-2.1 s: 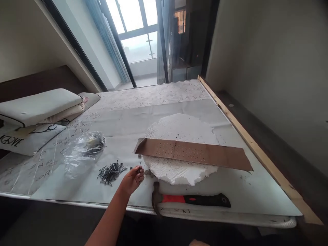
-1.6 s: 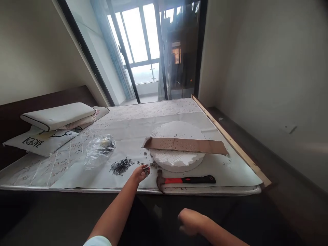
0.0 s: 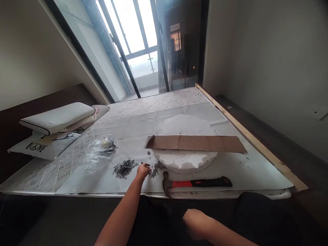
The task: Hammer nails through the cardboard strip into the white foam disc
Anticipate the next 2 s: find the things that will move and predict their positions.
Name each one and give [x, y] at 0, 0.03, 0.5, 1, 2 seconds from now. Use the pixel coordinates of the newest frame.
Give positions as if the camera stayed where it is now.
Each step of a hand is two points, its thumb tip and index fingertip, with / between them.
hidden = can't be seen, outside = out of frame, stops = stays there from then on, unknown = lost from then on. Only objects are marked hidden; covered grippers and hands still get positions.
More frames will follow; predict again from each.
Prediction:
metal nail: hidden hidden hidden [153, 166] [165, 144]
left hand: [150, 169]/[149, 165] [150, 169]/[149, 165] [150, 168]/[149, 164] [154, 170]/[155, 162] [163, 144]/[163, 144]

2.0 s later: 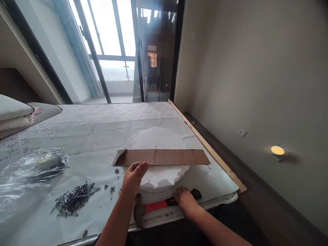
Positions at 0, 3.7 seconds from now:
metal nail: [143, 164] [159, 163]
left hand: [142, 164]/[141, 165] [159, 164]/[161, 167]

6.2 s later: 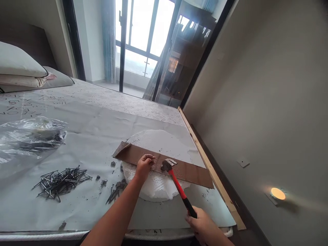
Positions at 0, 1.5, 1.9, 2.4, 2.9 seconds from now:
red and black claw hammer: [180, 189] [196, 200] [198, 196] [194, 191] [193, 193]
metal nail: hidden [122, 183] [162, 169] [169, 164] [168, 166]
left hand: [152, 159]/[152, 158] [124, 185]/[120, 190] [164, 171]/[160, 168] [171, 166]/[170, 169] [169, 167]/[170, 170]
right hand: [183, 215]/[191, 218] [197, 228]/[195, 233] [202, 222]/[198, 228] [198, 216]/[194, 222] [195, 218]/[193, 225]

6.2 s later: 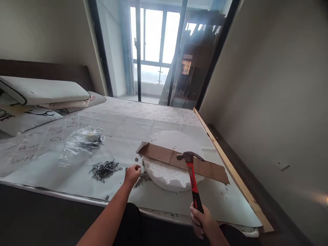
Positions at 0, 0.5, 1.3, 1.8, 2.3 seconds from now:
red and black claw hammer: [194, 184] [202, 193] [207, 188] [204, 189] hidden
left hand: [138, 169]/[140, 168] [135, 185]/[135, 185] [135, 181]/[136, 181] stops
right hand: [192, 206]/[194, 214] [199, 216]/[201, 226] [205, 210]/[205, 217] [203, 210]/[203, 217] unknown

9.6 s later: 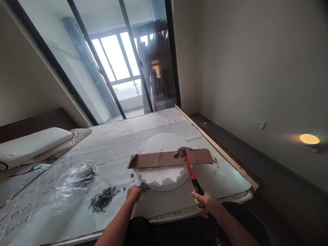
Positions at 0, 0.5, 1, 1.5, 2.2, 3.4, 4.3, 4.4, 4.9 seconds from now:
red and black claw hammer: [192, 174] [190, 172] [190, 171] [189, 172] [191, 164] [187, 173] [196, 182] [196, 181] [196, 176]
metal nail: hidden hidden hidden hidden hidden hidden hidden [137, 191] [169, 159]
left hand: [142, 190]/[140, 193] [166, 163]/[166, 164] [171, 159]/[172, 161] [171, 160]/[173, 161] [171, 163]/[173, 164] [147, 161]/[150, 158] [137, 195]/[137, 197] [138, 193]/[138, 194] [170, 160]/[171, 162]
right hand: [191, 191]/[196, 196] [189, 188]/[194, 193] [189, 186]/[194, 191] [188, 187]/[194, 194] [192, 184]/[201, 188] [190, 196]/[198, 200] [197, 202]/[203, 209] [197, 200]/[203, 207] [196, 194]/[201, 201]

